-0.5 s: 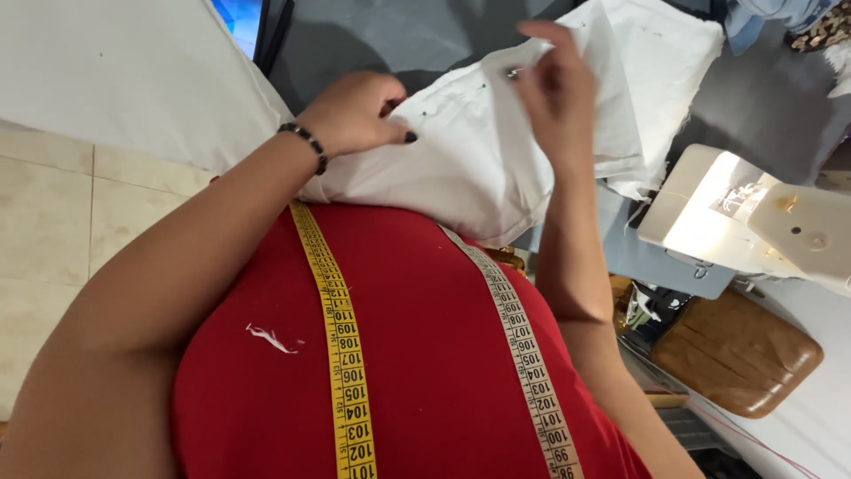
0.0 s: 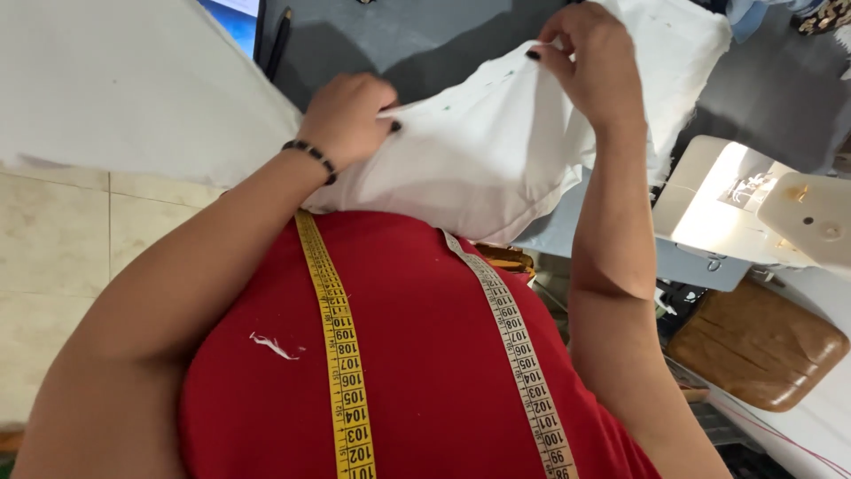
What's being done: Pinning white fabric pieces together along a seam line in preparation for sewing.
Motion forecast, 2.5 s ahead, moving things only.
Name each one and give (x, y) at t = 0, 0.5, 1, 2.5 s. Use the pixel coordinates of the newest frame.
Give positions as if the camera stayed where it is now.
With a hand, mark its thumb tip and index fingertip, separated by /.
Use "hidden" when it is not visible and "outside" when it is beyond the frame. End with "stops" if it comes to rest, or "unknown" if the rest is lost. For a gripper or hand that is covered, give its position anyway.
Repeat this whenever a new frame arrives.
white fabric pieces: (505, 140) (499, 127) (475, 135) (448, 135)
sewing pin: (440, 110) (451, 80) (447, 83) (423, 89)
left hand: (386, 114)/(369, 122) (407, 96)/(405, 87) (411, 99)/(418, 95) (404, 100)/(408, 100)
right hand: (540, 45)/(550, 41) (553, 49)/(544, 26) (470, 84)/(460, 80) (444, 85)/(437, 82)

